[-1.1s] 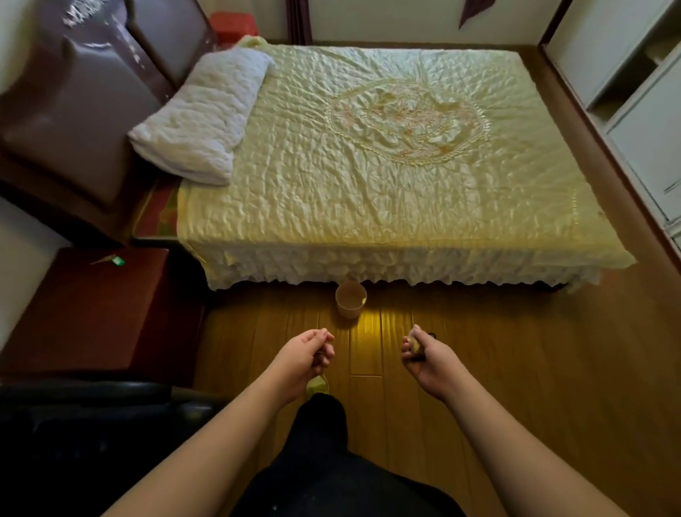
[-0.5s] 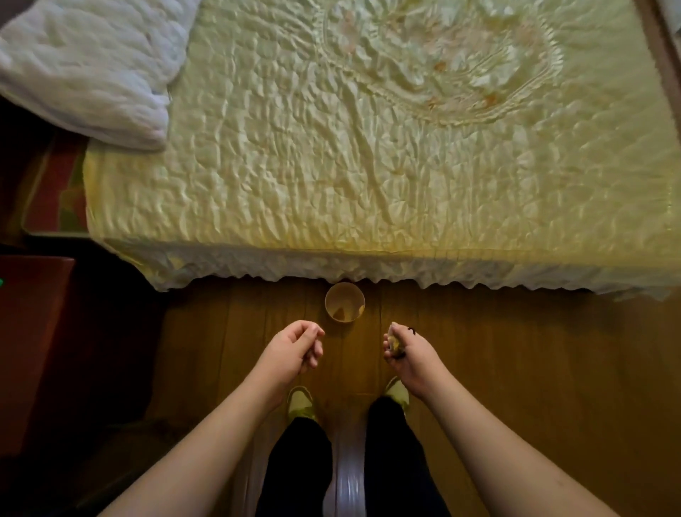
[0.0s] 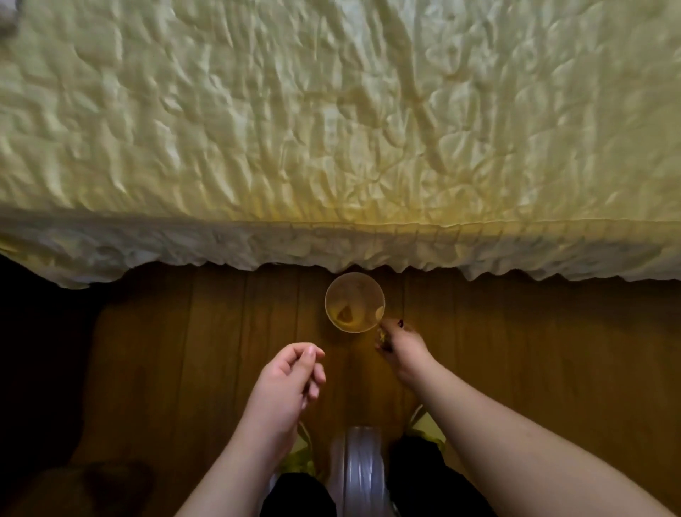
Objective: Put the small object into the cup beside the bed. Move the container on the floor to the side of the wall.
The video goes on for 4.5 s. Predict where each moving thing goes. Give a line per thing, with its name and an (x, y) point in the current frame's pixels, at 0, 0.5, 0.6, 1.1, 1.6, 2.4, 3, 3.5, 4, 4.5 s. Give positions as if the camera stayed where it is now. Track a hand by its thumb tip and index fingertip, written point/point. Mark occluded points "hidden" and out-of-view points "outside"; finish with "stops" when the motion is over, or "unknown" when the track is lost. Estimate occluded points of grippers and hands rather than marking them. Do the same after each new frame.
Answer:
black hair tie with a beige ornament: (388, 335) (373, 314) (370, 307) (353, 300) (353, 300) hidden hidden hidden hidden hidden
left hand: (310, 349)/(326, 358) (283, 355)/(297, 361) (285, 355)/(299, 362) (312, 364)/(330, 372) outside unknown
right hand: (382, 323)/(379, 324) (363, 311)/(365, 306) (358, 309)/(366, 299) (390, 323)/(383, 325) outside unknown

